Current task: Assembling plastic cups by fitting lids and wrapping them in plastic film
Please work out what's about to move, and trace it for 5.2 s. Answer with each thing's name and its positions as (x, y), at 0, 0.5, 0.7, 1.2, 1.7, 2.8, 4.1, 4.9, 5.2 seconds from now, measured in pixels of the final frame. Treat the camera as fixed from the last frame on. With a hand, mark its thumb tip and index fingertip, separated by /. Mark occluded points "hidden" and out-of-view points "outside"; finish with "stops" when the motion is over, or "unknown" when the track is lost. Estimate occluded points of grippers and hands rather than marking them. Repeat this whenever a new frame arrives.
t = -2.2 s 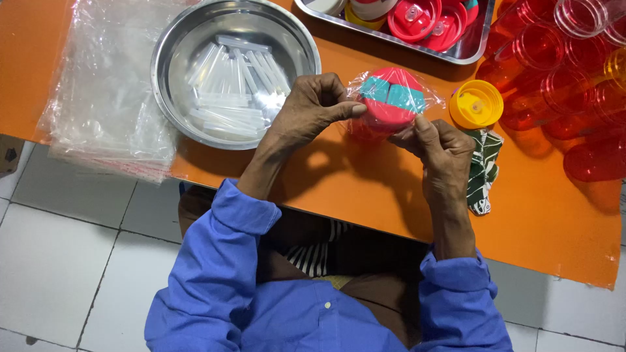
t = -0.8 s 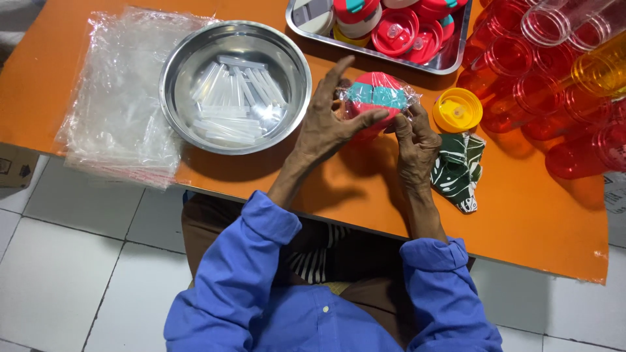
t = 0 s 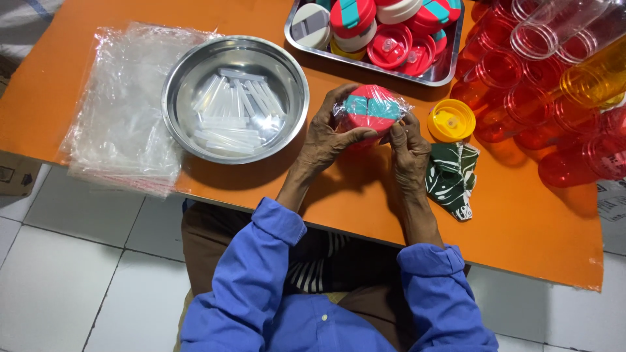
left hand: (373, 133)/(352, 84) (372, 133)/(352, 85) (370, 132)/(351, 87) (368, 132)/(350, 85) (369, 136)/(353, 85) (372, 138)/(355, 86) (357, 149)/(340, 86) (362, 150)/(354, 96) (365, 157)/(350, 100)
right hand: (395, 125)/(383, 140) (392, 125)/(380, 141) (404, 127)/(386, 141) (351, 110)/(384, 69) (337, 124)/(366, 73) (343, 123)/(365, 77) (350, 157)/(424, 84) (359, 148)/(375, 125) (357, 153)/(374, 124)

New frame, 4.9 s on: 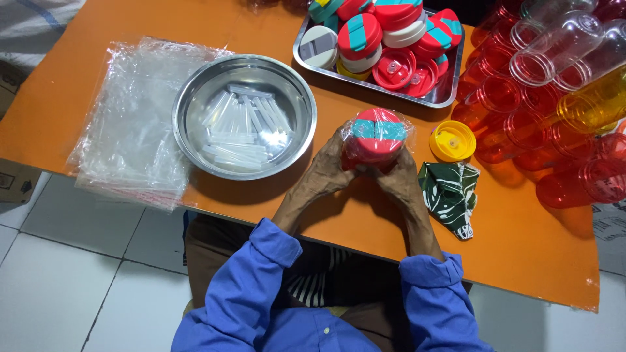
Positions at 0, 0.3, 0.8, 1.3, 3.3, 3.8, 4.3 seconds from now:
plastic-wrapped red cup with red and teal lid: (375, 140) (378, 139) (384, 132) (371, 73) outside hidden hidden
left hand: (368, 167)/(361, 115) (370, 174)/(357, 119) (380, 162)/(365, 113) (380, 99)/(346, 50) outside unknown
right hand: (363, 165)/(379, 143) (362, 169)/(379, 142) (375, 159)/(381, 153) (368, 94)/(371, 70) (334, 112)/(341, 111) stops

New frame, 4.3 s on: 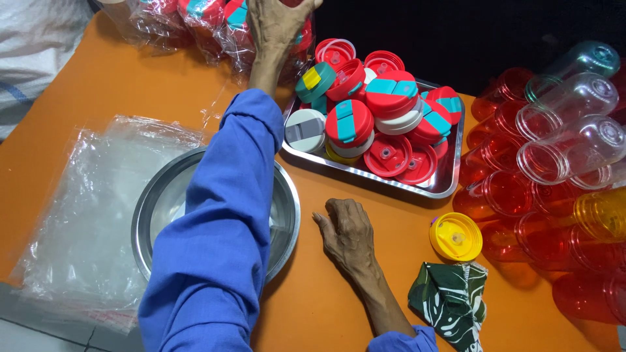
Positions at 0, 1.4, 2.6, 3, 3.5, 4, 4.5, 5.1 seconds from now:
right hand: (317, 215)/(328, 213) (319, 218)/(327, 217) (347, 210)/(343, 206) (348, 218)/(343, 212) (346, 230)/(349, 213) (348, 244)/(351, 220) (363, 271)/(373, 243) (598, 335)/outside

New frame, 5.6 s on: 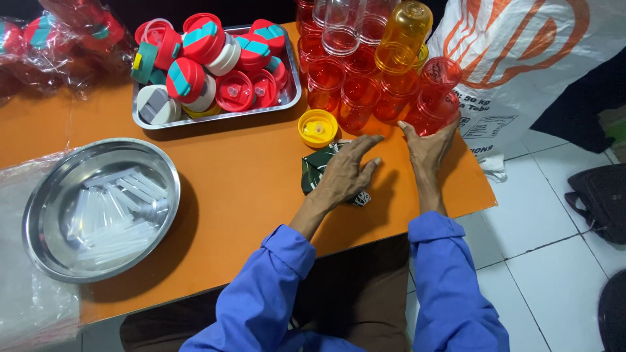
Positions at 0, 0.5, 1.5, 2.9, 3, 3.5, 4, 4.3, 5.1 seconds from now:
translucent red plastic cup: (431, 112) (443, 119) (263, 173) (248, 195) (251, 203) (243, 214) (244, 216) (243, 222) (259, 213)
green and white patterned cloth: (326, 171) (326, 171) (326, 171) (257, 196) (221, 218) (227, 231) (214, 216) (198, 227) (215, 212)
left hand: (379, 160)/(384, 136) (359, 174)/(356, 149) (254, 192)/(219, 166) (193, 203)/(192, 184) (190, 203)/(195, 188) (169, 211)/(191, 205) (168, 226)/(182, 212) (165, 230)/(174, 210) (187, 220)/(207, 209)
right hand: (401, 122)/(455, 103) (411, 127)/(451, 115) (253, 205)/(250, 163) (246, 237)/(237, 241) (220, 261)/(213, 263) (239, 264)/(199, 241) (219, 280)/(209, 250) (196, 326)/(187, 248) (248, 277)/(206, 240)

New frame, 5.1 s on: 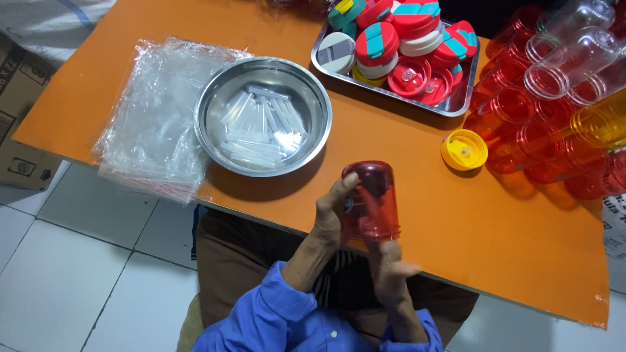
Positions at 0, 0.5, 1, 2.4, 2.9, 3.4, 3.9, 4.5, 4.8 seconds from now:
left hand: (352, 177)/(366, 176) (355, 180)/(372, 174) (354, 179)/(380, 179) (361, 190)/(369, 177) (373, 188)/(368, 178) (372, 194)/(370, 182) (363, 196)/(375, 187) (364, 196)/(379, 191) (363, 185)/(385, 194)
right hand: (404, 262)/(360, 203) (420, 268)/(371, 194) (430, 249)/(369, 191) (378, 262)/(351, 216) (353, 249)/(347, 198) (364, 259)/(358, 196) (376, 257)/(356, 205) (380, 260)/(356, 198) (395, 243)/(373, 216)

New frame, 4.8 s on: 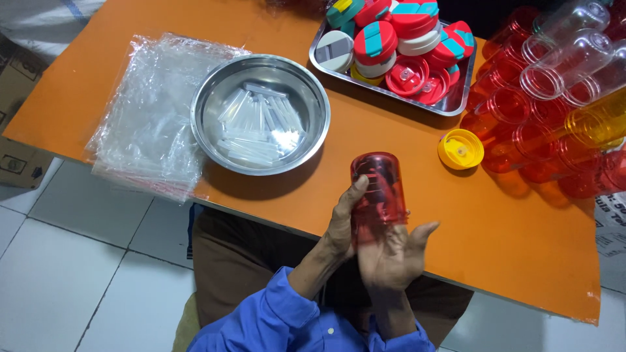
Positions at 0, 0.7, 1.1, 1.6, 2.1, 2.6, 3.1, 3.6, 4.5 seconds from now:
translucent red plastic cup: (379, 191) (377, 173) (390, 160) (403, 173) (405, 167) (409, 169) (403, 171) (403, 166) (402, 161)
green and white patterned cloth: (378, 179) (402, 215) (474, 206) (500, 212) (494, 215) (489, 218) stops
left hand: (364, 179)/(386, 188) (386, 170)/(374, 171) (404, 181)/(374, 142) (408, 199)/(416, 147) (420, 193)/(409, 137) (425, 189)/(412, 131) (407, 190)/(392, 139) (405, 185)/(388, 141) (401, 186)/(380, 144)
right hand: (394, 236)/(373, 210) (423, 211)/(416, 205) (506, 211)/(498, 205) (465, 206)/(502, 199) (446, 207)/(475, 197) (412, 199)/(441, 174) (403, 192)/(423, 159) (405, 189)/(423, 161) (401, 184)/(421, 160)

